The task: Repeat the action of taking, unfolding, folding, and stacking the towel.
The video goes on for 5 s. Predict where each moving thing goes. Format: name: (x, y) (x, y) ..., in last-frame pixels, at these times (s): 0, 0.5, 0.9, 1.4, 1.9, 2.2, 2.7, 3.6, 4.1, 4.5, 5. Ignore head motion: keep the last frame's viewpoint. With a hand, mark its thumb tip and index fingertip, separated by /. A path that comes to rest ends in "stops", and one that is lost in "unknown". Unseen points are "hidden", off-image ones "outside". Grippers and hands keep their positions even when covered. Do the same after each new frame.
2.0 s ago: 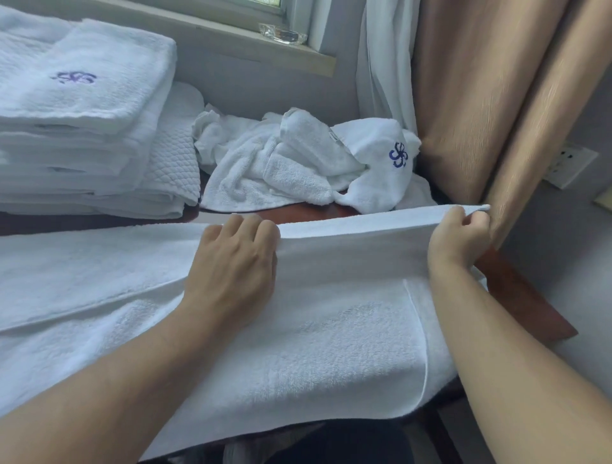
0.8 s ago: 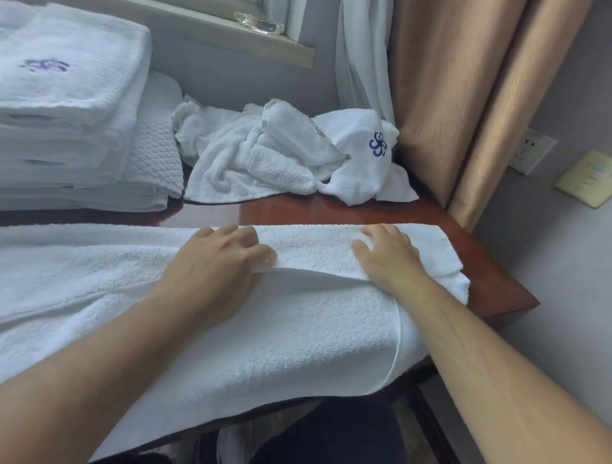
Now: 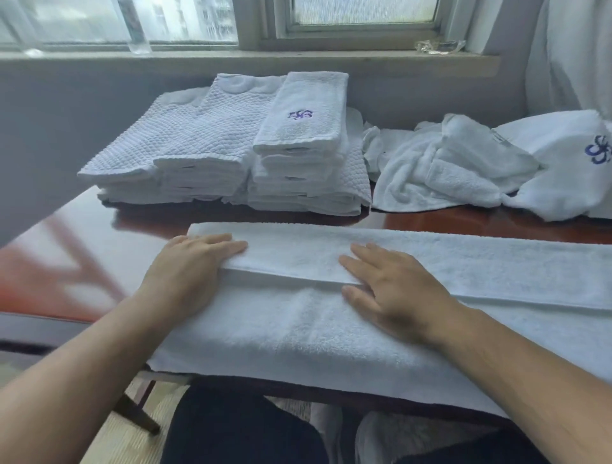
white towel with red flower logo: (373, 311) (385, 312) (370, 301) (383, 303) (403, 305) (414, 302) (457, 293) (426, 281) (407, 277) (373, 266) (363, 250)
left hand: (204, 265)/(245, 243) (378, 259)/(386, 230) (530, 300)/(521, 287) (532, 301)/(526, 282) (565, 290)/(544, 308) outside (583, 244)/(557, 251) (478, 243)/(475, 232) (249, 255)/(275, 250) (248, 237)/(269, 238) (197, 256)/(209, 229)
right hand: (344, 282)/(338, 249) (422, 294)/(414, 270) outside/(599, 311) outside outside outside outside (602, 242)/outside (322, 356)/(344, 323) (283, 326)/(298, 313) (277, 237)/(292, 241)

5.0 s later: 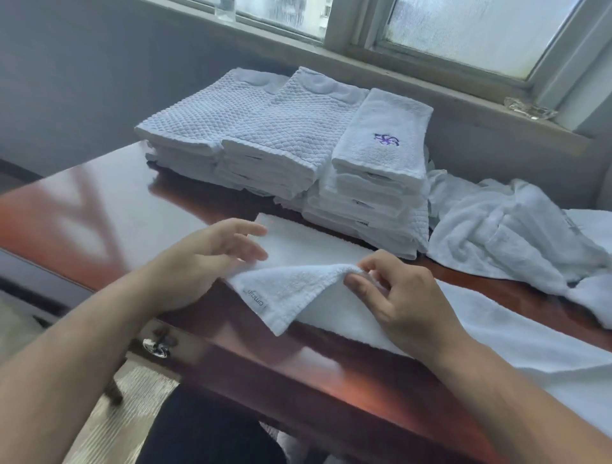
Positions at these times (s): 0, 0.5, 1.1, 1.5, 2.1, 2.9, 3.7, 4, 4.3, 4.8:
white towel with red flower logo: (445, 320) (437, 309) (405, 314) (423, 304) (429, 314) (421, 308) (397, 296) (399, 296) (410, 306) (538, 358)
left hand: (251, 263)/(270, 237) (273, 244)/(262, 266) (254, 209)/(240, 226) (248, 204)/(235, 216) (297, 240)/(303, 229) (253, 233)/(240, 217) (241, 242)/(219, 235) (230, 213)/(239, 224) (335, 192)/(332, 202) (595, 265)/(585, 286)
right hand: (350, 275)/(358, 279) (343, 275)/(354, 284) (357, 239)/(379, 261) (353, 268)/(360, 269) (371, 286)/(376, 280) (305, 268)/(309, 239) (310, 273)/(307, 240) (321, 263)/(313, 262) (386, 219)/(354, 245) outside/(567, 291)

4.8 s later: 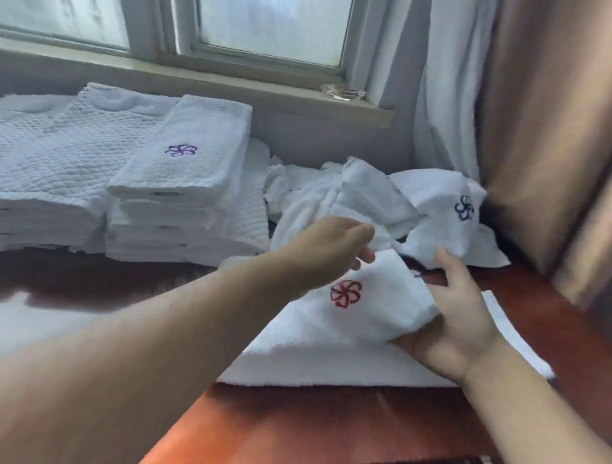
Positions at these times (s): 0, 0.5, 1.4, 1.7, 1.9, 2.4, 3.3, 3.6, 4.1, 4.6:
white towel with red flower logo: (354, 330) (383, 339) (420, 337) (395, 336) (347, 352) (248, 398) outside outside outside outside
left hand: (370, 230)/(374, 249) (339, 289)/(348, 258) (376, 322)/(365, 276) (343, 304)/(346, 274) (266, 303)/(238, 258) (186, 299)/(192, 273) outside outside outside outside
right hand: (435, 243)/(367, 257) (394, 283)/(391, 296) (421, 309)/(413, 282) (405, 311)/(408, 281) (356, 332)/(370, 297) (229, 327)/(228, 294) outside outside outside (34, 85)/(61, 101)

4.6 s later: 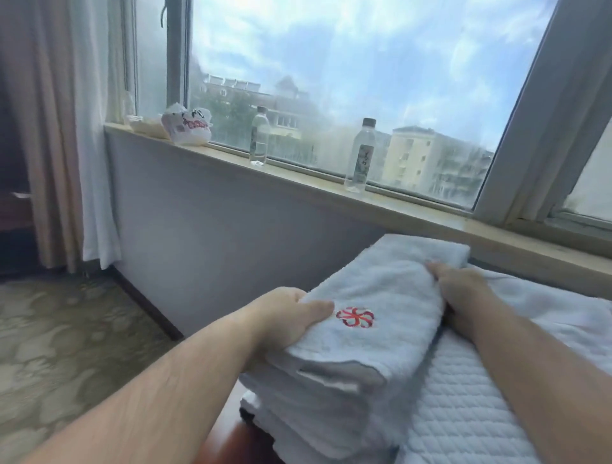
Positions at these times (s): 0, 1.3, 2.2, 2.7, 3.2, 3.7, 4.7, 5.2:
white towel with red flower logo: (378, 301) (369, 315) hidden hidden hidden hidden hidden hidden
left hand: (336, 305)/(330, 326) (402, 377)/(338, 294) unknown
right hand: (419, 253)/(419, 265) (403, 270)/(409, 260) unknown

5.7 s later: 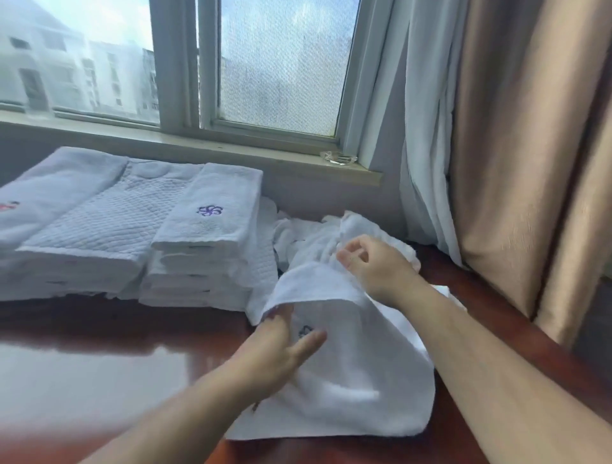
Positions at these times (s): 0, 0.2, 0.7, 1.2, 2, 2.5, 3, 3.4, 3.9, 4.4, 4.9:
white towel with dark blue flower logo: (349, 354) (349, 351) (354, 373) (349, 365) (348, 377) (384, 402) (357, 395) (353, 400) (364, 409) (352, 406) (363, 390)
left hand: (327, 343)/(302, 295) (329, 370)/(314, 318) (330, 348)/(331, 335) (347, 343)/(320, 332) (331, 350)/(310, 329) (371, 356)/(364, 319) (328, 350)/(313, 313) (339, 343)/(344, 314) (381, 359)/(367, 324) (375, 361)/(364, 324) (276, 320)/(289, 312)
right hand: (338, 247)/(342, 257) (375, 323)/(372, 338) (379, 320)/(387, 328) (417, 342)/(417, 354) (424, 326)/(420, 337) (481, 334)/(489, 319) (439, 321)/(460, 332) (441, 326)/(440, 317) (561, 383)/(595, 395) (459, 321)/(467, 337) (325, 317)/(340, 336)

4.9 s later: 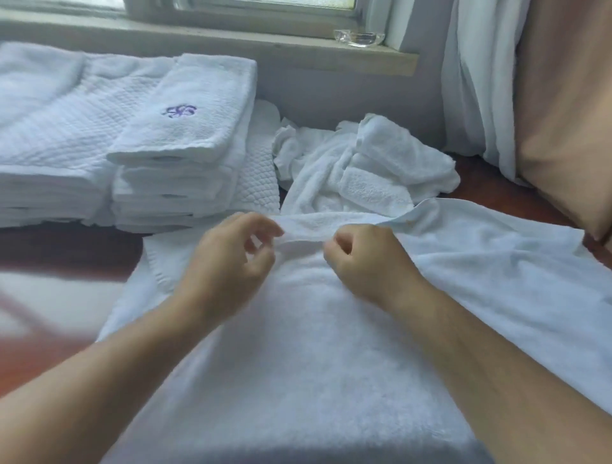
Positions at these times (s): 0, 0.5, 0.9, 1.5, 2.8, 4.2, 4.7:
white towel with dark blue flower logo: (373, 325) (321, 333) (295, 324) (297, 329) (348, 324) (363, 328) (367, 331)
left hand: (268, 246)/(283, 236) (182, 260)/(186, 250) (112, 185)/(126, 199) (112, 278)/(117, 267) (384, 244)/(389, 249) (425, 275)/(433, 261) (410, 283)/(404, 255)
right hand: (331, 242)/(349, 264) (222, 309)/(218, 293) (200, 300)/(192, 257) (210, 339)/(232, 309) (509, 193)/(515, 227) outside/(605, 243) outside/(606, 262)

